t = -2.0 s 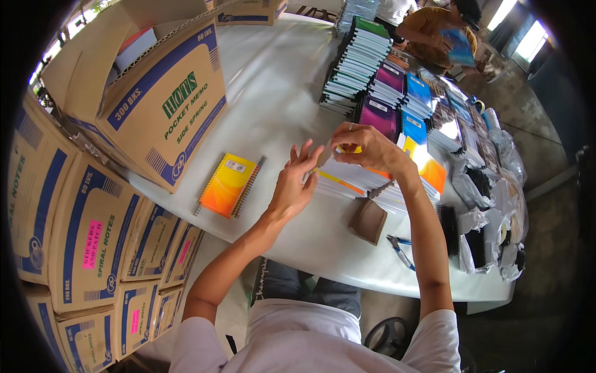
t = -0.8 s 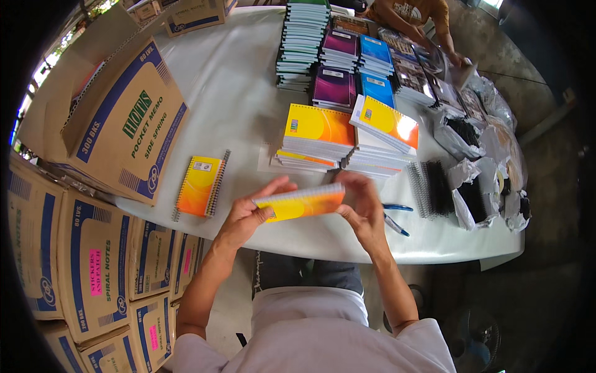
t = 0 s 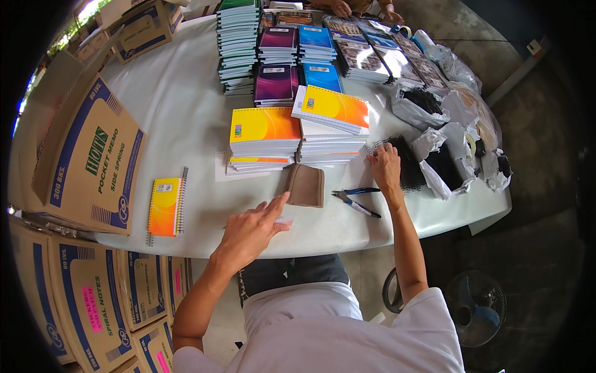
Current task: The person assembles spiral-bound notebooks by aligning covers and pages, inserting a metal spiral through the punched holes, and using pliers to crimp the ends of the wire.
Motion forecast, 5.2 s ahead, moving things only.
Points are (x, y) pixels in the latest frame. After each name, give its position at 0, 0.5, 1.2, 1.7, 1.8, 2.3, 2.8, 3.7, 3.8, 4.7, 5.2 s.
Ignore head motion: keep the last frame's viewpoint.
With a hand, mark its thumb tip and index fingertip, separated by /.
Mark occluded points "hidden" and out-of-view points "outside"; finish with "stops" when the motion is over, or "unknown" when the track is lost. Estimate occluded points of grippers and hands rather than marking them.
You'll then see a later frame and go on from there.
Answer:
yellow-orange pocket notebook: (265, 224) (264, 220) (256, 225) (261, 244) (262, 239) (258, 242) (257, 235) stops
black wire spiral: (380, 160) (324, 208) (315, 215) (323, 237) (316, 232) (310, 241) (313, 232) (297, 233) (301, 224) (288, 222) (289, 228)
brown leather pad: (305, 186) (305, 186) (305, 186) (304, 189) (308, 212) (292, 231) (274, 218) (263, 219) (272, 218) (259, 218) (251, 218)
left hand: (285, 225)/(285, 195) (282, 222)/(283, 195) (290, 225)/(293, 197) (290, 247)/(285, 200) (286, 242)/(274, 190) (281, 245)/(270, 187) (273, 242)/(260, 185) (264, 245)/(251, 185) (262, 244)/(248, 185) (253, 239)/(235, 181) (254, 234)/(229, 179)
right hand: (374, 152)/(377, 148) (306, 216)/(301, 204) (299, 221)/(298, 208) (313, 212)/(305, 192) (321, 225)/(307, 212) (315, 234)/(296, 224) (299, 228)/(283, 219) (288, 226)/(276, 217) (292, 225)/(277, 218) (276, 221)/(261, 216) (271, 219)/(262, 212)

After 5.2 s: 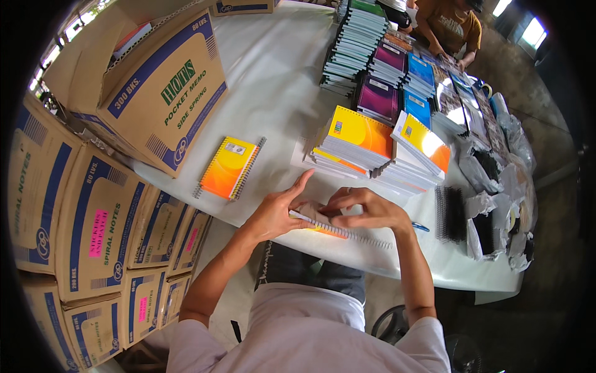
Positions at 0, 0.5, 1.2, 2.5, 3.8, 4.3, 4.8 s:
yellow-orange pocket notebook: (315, 225) (322, 228) (335, 234) (314, 223) (323, 216) (331, 218) (336, 219)
black wire spiral: (350, 234) (349, 232) (359, 213) (356, 227) (351, 225) (346, 221) (355, 223)
brown leather pad: (319, 212) (317, 213) (338, 191) (338, 191) (344, 214) (335, 199) (335, 205)
left hand: (313, 226)/(312, 167) (311, 227)/(303, 169) (315, 234)/(323, 192) (315, 215)/(316, 185) (312, 220)/(313, 180) (311, 210)/(309, 166) (320, 218)/(311, 172)
right hand: (339, 220)/(329, 209) (333, 224)/(324, 210) (336, 230)/(337, 212) (320, 224)/(322, 215) (349, 223)/(336, 209) (340, 207)/(330, 192) (344, 211)/(332, 197)

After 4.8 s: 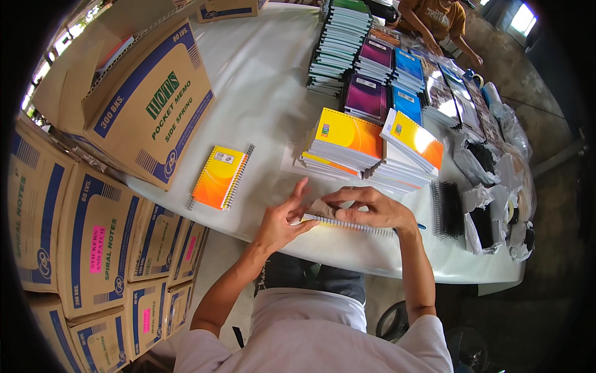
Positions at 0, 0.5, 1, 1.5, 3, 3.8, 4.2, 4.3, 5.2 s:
yellow-orange pocket notebook: (330, 223) (332, 229) (323, 229) (336, 229) (224, 177) (218, 174) stops
yellow-orange pocket notebook: (349, 132) (349, 132) (349, 132) (349, 132) (349, 132) (343, 137) (346, 136) (346, 134) (328, 195)
black wire spiral: (349, 226) (350, 231) (341, 231) (342, 227) (239, 184) (235, 177) stops
brown leather pad: (328, 209) (324, 212) (338, 206) (359, 196) (338, 201) stops
blue-handled pliers: (419, 227) (419, 227) (419, 227) (419, 227) (395, 221) (403, 224) stops
left hand: (314, 222)/(302, 177) (322, 226)/(302, 174) (326, 229)/(314, 184) (334, 234)/(340, 208) (228, 213)/(234, 178) (244, 187)/(247, 166) (301, 169)/(308, 143) (310, 157)/(309, 128) (308, 196)/(315, 166)
right hand: (336, 216)/(324, 202) (328, 222)/(320, 205) (331, 231)/(337, 208) (346, 229)/(343, 218) (391, 221)/(395, 207) (330, 146)/(317, 134) (331, 139)/(320, 130) (331, 138)/(320, 127) (346, 219)/(374, 191)

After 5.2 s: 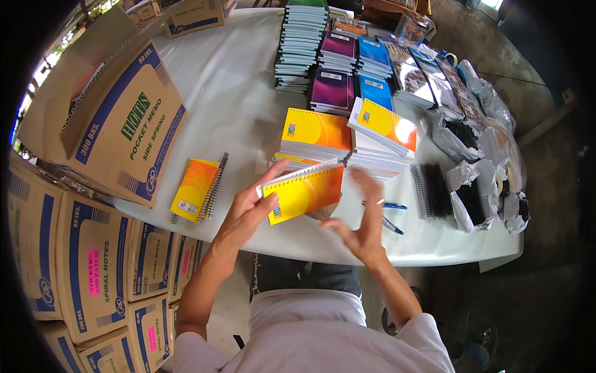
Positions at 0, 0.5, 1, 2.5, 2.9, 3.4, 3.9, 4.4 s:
yellow-orange pocket notebook: (303, 191) (309, 228) (301, 228) (291, 234) (288, 239) (292, 235) (289, 230) (289, 226)
black wire spiral: hidden hidden (418, 187) (363, 242) (352, 251) (349, 245) (349, 232) (333, 230)
brown leather pad: (323, 207) (323, 207) (323, 207) (323, 207) (317, 196) (345, 214) (323, 216) (318, 210)
left hand: (282, 195)/(287, 164) (317, 233)/(319, 191) (316, 235)/(327, 206) (328, 245)/(338, 216) (324, 261)/(337, 231) (303, 246)/(311, 203) (307, 239)/(308, 183) (298, 231)/(297, 178)
right hand: (323, 213)/(348, 182) (317, 237)/(318, 224) (414, 179)/(420, 175) (347, 246)/(341, 235) (322, 208)/(330, 184) (354, 237)/(338, 205) (337, 225)/(325, 213) (342, 213)/(319, 208)

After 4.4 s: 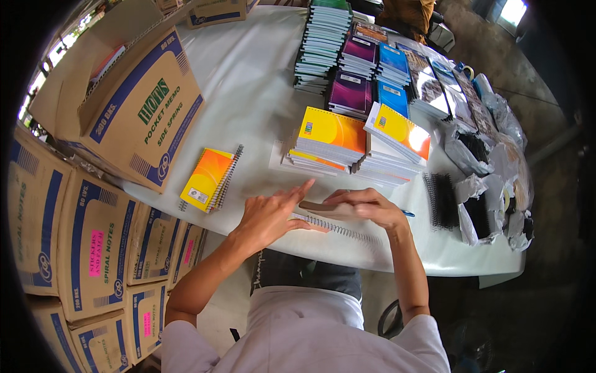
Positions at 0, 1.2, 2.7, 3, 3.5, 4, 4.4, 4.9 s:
yellow-orange pocket notebook: (297, 222) (308, 220) (239, 171) (245, 192) (215, 176) (210, 176) (205, 176) (205, 176)
black wire spiral: (341, 229) (317, 217) (243, 169) (244, 188) (194, 180) (192, 176) (189, 180) (189, 180)
brown leather pad: (328, 208) (316, 194) (350, 200) stops
blue-handled pliers: (405, 214) (405, 214) (391, 211) (394, 216) stops
left hand: (306, 228)/(309, 176) (296, 219)/(295, 185) (233, 193)/(228, 159) (199, 202)/(226, 162) (206, 183)/(201, 156) (203, 177)/(193, 148) (247, 180)/(251, 146) (280, 175)/(289, 146)
right hand: (351, 212)/(328, 206) (319, 202)/(320, 191) (393, 220)/(398, 205) (278, 217)/(276, 186) (254, 177)/(246, 168) (288, 152)/(271, 138) (313, 139)/(306, 131) (314, 135)/(306, 128)

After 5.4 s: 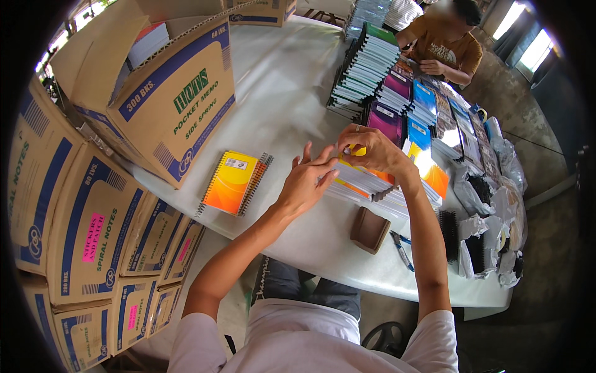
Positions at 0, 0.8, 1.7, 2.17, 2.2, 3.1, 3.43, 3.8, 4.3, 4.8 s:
yellow-orange pocket notebook: (363, 159) (340, 234) (339, 251) (342, 248) (343, 247) (338, 245) (324, 252) (330, 251) (330, 244) (327, 239)
black wire spiral: hidden hidden (431, 230) (433, 234) (434, 235) (373, 254) (365, 268) (373, 267) (369, 250) (359, 250)
brown leather pad: (370, 230) (370, 230) (370, 230) (370, 230) (370, 230) (370, 230) (370, 230) (370, 227) (361, 234) (352, 239)
left hand: (332, 177)/(338, 157) (313, 236)/(326, 206) (334, 254)/(352, 231) (344, 254)/(356, 227) (346, 255)/(355, 227) (342, 255)/(355, 228) (342, 270)/(356, 247) (332, 259)/(350, 216) (334, 253)/(345, 200) (335, 248)/(339, 192)
right hand: (347, 158)/(341, 149) (353, 245)/(362, 225) (432, 217)/(439, 216) (444, 218)/(447, 218) (445, 219)/(447, 219) (364, 258)/(365, 251) (359, 267)/(360, 258) (369, 248)/(364, 227) (378, 248)/(356, 231) (373, 243)/(352, 229)

